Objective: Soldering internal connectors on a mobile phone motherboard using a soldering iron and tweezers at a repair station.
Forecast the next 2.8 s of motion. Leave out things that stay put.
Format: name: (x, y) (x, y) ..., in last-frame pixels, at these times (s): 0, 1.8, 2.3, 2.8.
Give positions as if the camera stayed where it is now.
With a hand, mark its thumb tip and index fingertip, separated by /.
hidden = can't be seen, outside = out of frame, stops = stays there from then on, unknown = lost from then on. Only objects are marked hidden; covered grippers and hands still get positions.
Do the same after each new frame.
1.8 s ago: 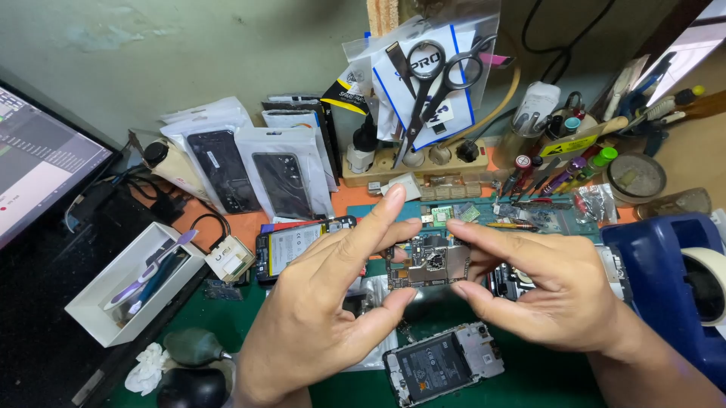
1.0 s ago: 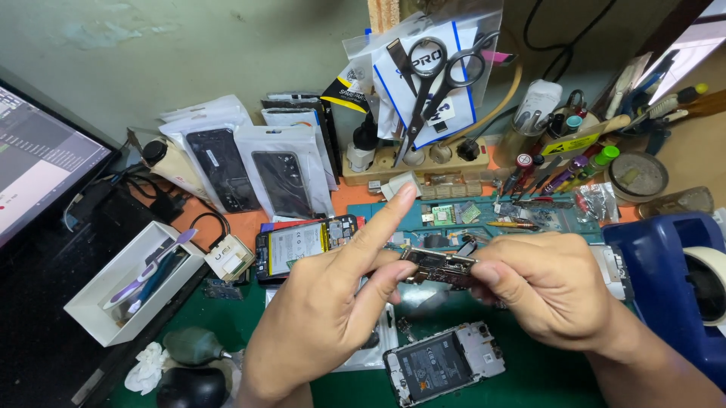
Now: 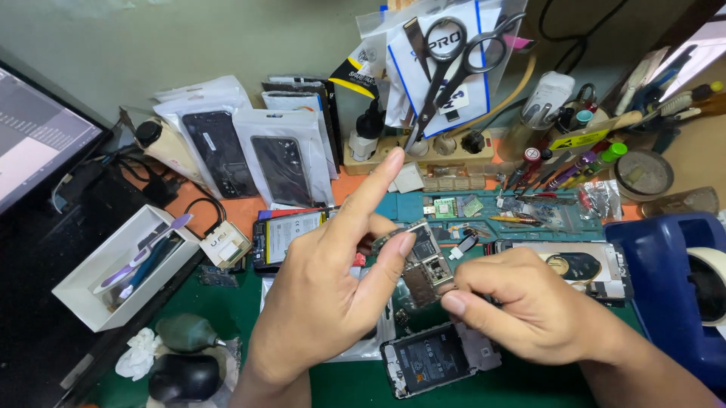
phone motherboard: (422, 266) hidden hidden outside
left hand: (405, 241)/(390, 158) (415, 284)/(396, 254) (404, 328)/(379, 291) outside

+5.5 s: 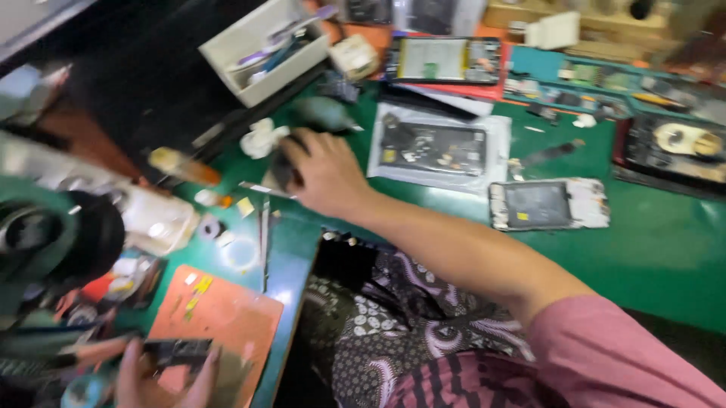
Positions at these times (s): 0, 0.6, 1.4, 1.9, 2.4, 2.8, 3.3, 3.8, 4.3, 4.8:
black computer mouse: (295, 161) (288, 167) stops
left hand: (219, 367)/(133, 348) (218, 354)/(138, 355) stops
right hand: (288, 182)/(281, 144) (287, 180)/(271, 157) (282, 183)/(271, 156) (284, 184)/(275, 157) (283, 183)/(268, 152) (283, 184)/(269, 155) (286, 184)/(274, 153) (283, 185)/(264, 152) (284, 185)/(271, 156) (283, 183)/(265, 157)

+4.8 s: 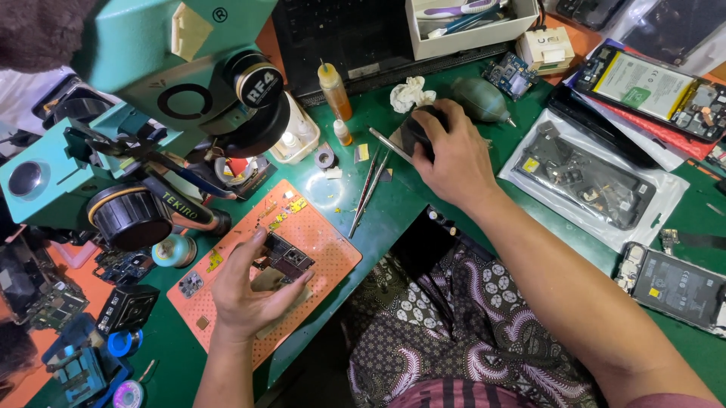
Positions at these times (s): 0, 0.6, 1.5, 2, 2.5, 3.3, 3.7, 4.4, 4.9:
phone motherboard: (285, 256) (286, 256) (285, 256) (286, 256) (286, 256) (290, 258) (282, 243) (266, 253) (236, 290)
left hand: (307, 270)/(259, 227) (308, 270)/(259, 227) (307, 271)/(260, 229) (307, 270)/(260, 228) (308, 272)/(261, 229) (309, 274)/(270, 234) (298, 261)/(263, 204) (280, 264)/(240, 220) (236, 306)/(227, 271)
right hand: (419, 145)/(418, 112) (419, 143)/(415, 120) (420, 145)/(424, 100) (420, 146)/(423, 112) (420, 145)/(420, 108) (421, 143)/(426, 103) (383, 183)/(386, 151) (382, 193)/(382, 161) (271, 304)/(257, 275)

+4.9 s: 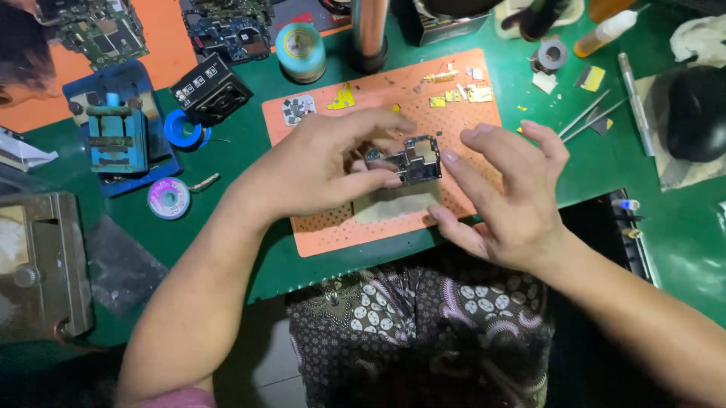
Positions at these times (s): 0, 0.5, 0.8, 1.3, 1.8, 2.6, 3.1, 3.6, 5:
phone motherboard: (408, 161) (417, 158) (424, 145) (425, 148) (429, 151) (428, 153) stops
left hand: (394, 180)/(415, 128) (404, 184)/(414, 129) (407, 178)/(403, 103) (407, 187)/(393, 84) (410, 191)/(392, 82) (408, 188)/(389, 82) (409, 193)/(386, 87) (410, 183)/(391, 88) (409, 198)/(386, 92)
right hand: (435, 203)/(449, 158) (437, 173)/(442, 145) (449, 168)/(459, 129) (454, 171)/(461, 133) (454, 170)/(462, 135) (454, 170)/(463, 139) (453, 175)/(463, 140) (450, 170)/(465, 149) (451, 186)/(463, 148)

